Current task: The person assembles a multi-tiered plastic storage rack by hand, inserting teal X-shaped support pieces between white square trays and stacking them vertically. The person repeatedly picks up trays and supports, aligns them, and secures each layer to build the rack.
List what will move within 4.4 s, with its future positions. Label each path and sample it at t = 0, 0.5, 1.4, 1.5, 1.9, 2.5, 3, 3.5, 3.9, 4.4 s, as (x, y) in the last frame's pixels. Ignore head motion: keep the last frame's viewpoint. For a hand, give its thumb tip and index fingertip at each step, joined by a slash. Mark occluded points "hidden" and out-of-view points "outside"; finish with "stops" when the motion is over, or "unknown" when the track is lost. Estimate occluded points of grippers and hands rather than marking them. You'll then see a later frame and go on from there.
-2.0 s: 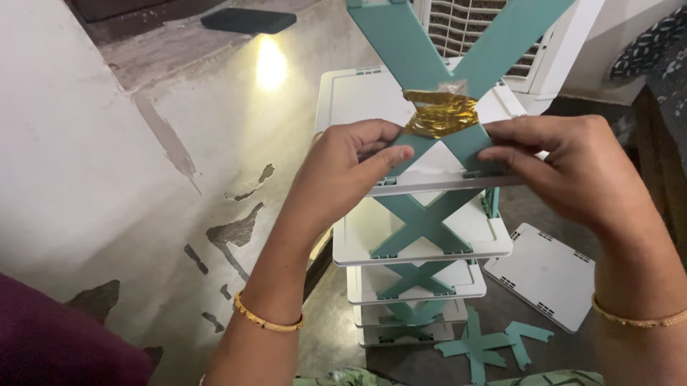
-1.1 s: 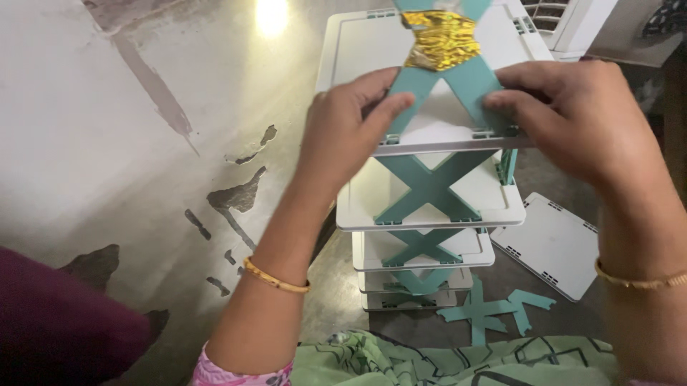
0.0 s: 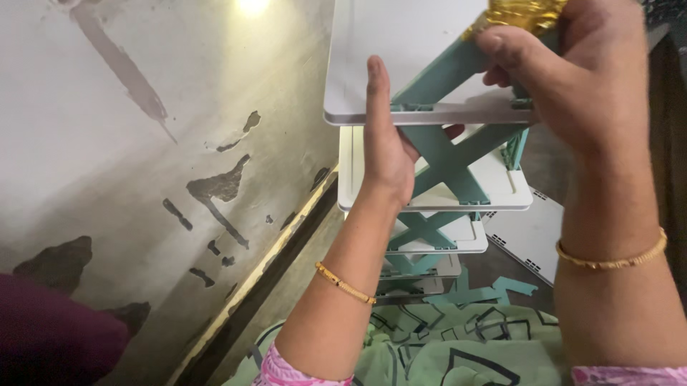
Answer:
teal X support with gold tape: (521, 13) (503, 27) (499, 15) (493, 20) (500, 105) (505, 15) (534, 45) (507, 88) (500, 28) (457, 63)
left hand: (370, 70)/(440, 72) (361, 81)/(447, 90) (401, 82)/(434, 85) (401, 82)/(431, 86) (411, 95)/(436, 95) (407, 82)/(437, 88) (417, 93)/(441, 93) (405, 99)/(423, 93) (404, 88)/(426, 93) (406, 89)/(432, 97)
right hand: (486, 31)/(496, 18) (475, 54)/(483, 50) (457, 44)/(479, 72) (453, 54)/(476, 77) (464, 128)/(481, 122) (474, 45)/(482, 65) (489, 72)/(498, 67) (470, 110)/(476, 90) (469, 44)/(474, 58) (468, 43)/(482, 67)

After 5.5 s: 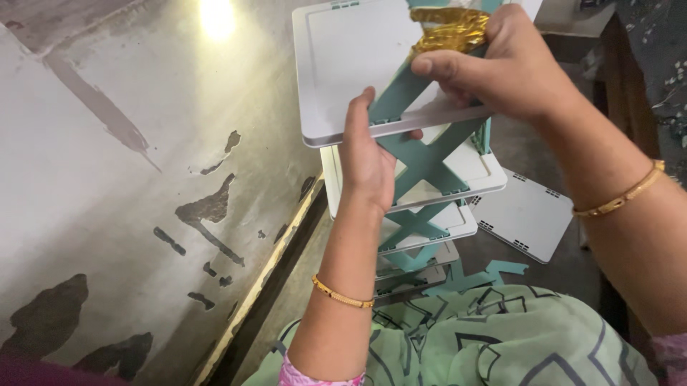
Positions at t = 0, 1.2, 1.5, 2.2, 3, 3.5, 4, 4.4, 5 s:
teal X support with gold tape: (451, 30) outside stops
white and teal tiered rack: (415, 166) (401, 133) (395, 136) (377, 136) (383, 173) (383, 173) (383, 173) (383, 173) (373, 124)
plain teal X support: (458, 281) (458, 281) (458, 281) (458, 281) (460, 303) (466, 286) (486, 252) (581, 153) outside
left hand: (362, 91)/(389, 84) (423, 139)/(417, 133) (433, 128)/(421, 120) (470, 109)/(447, 92) (468, 293)/(461, 275) (469, 299)/(454, 276) (480, 256)/(482, 223) (563, 172)/(586, 111) (464, 89)/(427, 78)
right hand: (416, 67)/(436, 71) (467, 130)/(478, 108) (445, 145)/(459, 116) (492, 135)/(509, 118) (474, 292)/(477, 289) (467, 296)/(472, 292) (478, 240)/(477, 251) (559, 167)/(544, 173) outside

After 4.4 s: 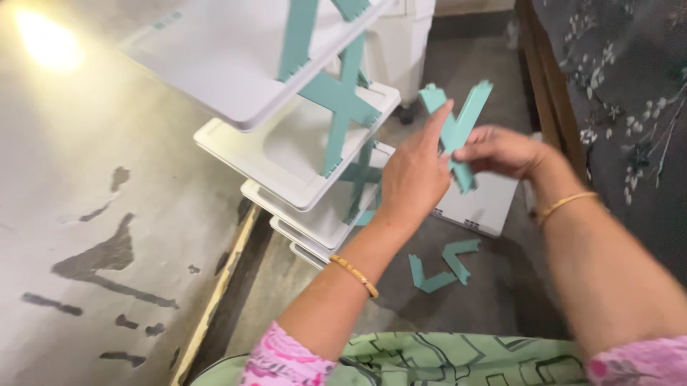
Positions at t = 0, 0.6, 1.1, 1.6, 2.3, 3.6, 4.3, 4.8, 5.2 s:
white and teal tiered rack: (306, 145) (293, 150) (294, 150) (311, 163) (333, 180) (282, 199) stops
plain teal X support: (453, 139) outside outside outside outside (195, 31) (183, 25) (194, 38) (227, 72)
left hand: (447, 159)/(445, 101) (331, 103)/(305, 98) (306, 107)/(320, 125) (179, 121)/(225, 116) (175, 111)/(209, 109) (215, 110)/(217, 89) (212, 101)/(205, 83) (216, 98)/(211, 89) (226, 125)/(215, 112)
right hand: (459, 152)/(450, 160) outside outside outside outside (341, 63)/(334, 45) (330, 64)/(323, 52) (321, 69)/(318, 55) (336, 91)/(328, 72)

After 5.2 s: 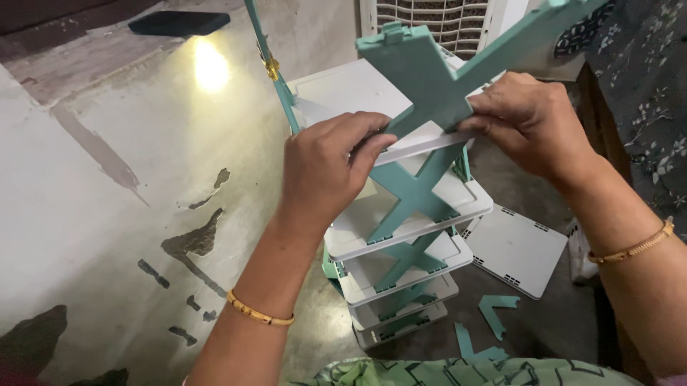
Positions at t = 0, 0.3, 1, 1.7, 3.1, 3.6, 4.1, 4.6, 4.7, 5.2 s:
plain teal X support: (440, 96) (405, 74) (404, 87) (411, 113) (411, 120) (396, 131) (384, 140) (397, 97) (418, 99) (404, 81)
left hand: (392, 137)/(385, 125) (377, 116)/(370, 105) (379, 118)/(372, 107) (400, 111)/(389, 96) (399, 100)/(377, 108) (396, 104)/(370, 116) (392, 124)/(376, 118) (386, 119)/(370, 116) (390, 128)/(375, 121) (384, 117)/(368, 115)
right hand: (468, 126)/(466, 109) (457, 112)/(452, 101) (461, 109)/(458, 101) (483, 98)/(478, 97) (456, 79)/(454, 90) unknown

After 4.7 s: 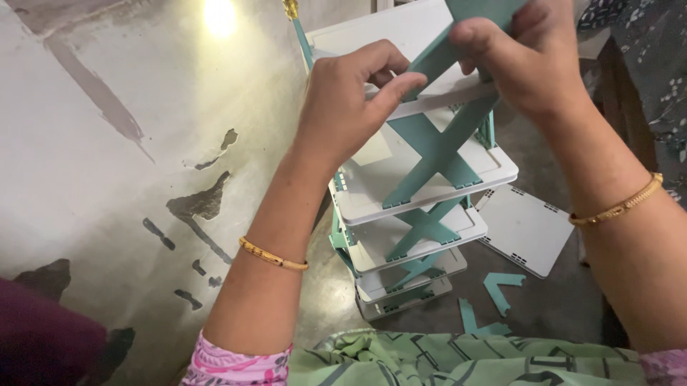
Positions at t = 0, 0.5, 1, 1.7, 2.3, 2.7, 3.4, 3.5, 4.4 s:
white and teal tiered rack: (421, 172) (421, 172) (421, 172) (421, 172) (416, 153) (422, 169) (422, 184) stops
plain teal X support: (478, 21) (450, 7) (466, 7) outside stops
teal V-shaped piece: (494, 282) (494, 282) (494, 282) (494, 282) (494, 282) (494, 282) (494, 282) (494, 282) (539, 285)
teal V-shaped piece: (473, 327) (473, 327) (473, 327) (473, 327) (473, 327) (473, 327) (473, 327) (473, 327) (510, 338)
left hand: (420, 79)/(403, 72) (412, 68)/(394, 66) (418, 71)/(401, 66) (424, 88)/(373, 9) (358, 47)/(328, 2) (351, 25)/outside (513, 291)/(519, 279) (503, 328)/(511, 319) (500, 344)/(501, 335)
right hand: (460, 26)/(461, 37) (442, 2)/(443, 25) (460, 11)/(454, 34) outside (519, 60)/(497, 67) (486, 116)/(466, 75) (512, 266)/(515, 263) (511, 299)/(517, 296) (512, 313)/(521, 309)

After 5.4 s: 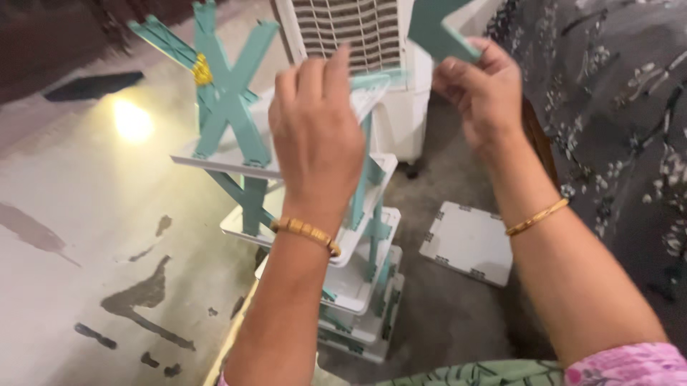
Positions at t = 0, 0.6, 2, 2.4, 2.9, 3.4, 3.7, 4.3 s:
white and teal tiered rack: (317, 220) (285, 227) (297, 228) (271, 235) stops
teal V-shaped piece: (432, 24) (317, 90) (316, 77) (268, 95) (234, 76) (226, 117) (233, 129) (293, 63)
teal V-shaped piece: (365, 81) (296, 123) (222, 149) (191, 167) stops
left hand: (348, 98)/(348, 47) (305, 154)/(304, 119) (269, 147)/(248, 116) (270, 142)/(254, 100) (243, 140)/(250, 119) (238, 164)/(247, 143) (241, 166)/(250, 139) (232, 136)/(225, 113)
right hand: (449, 64)/(457, 48) (360, 81)/(359, 79) (332, 76)/(334, 67) (297, 93)/(295, 90) (295, 139)/(289, 125) (332, 137)/(336, 136) (336, 154)/(352, 156) (374, 80)/(373, 72)

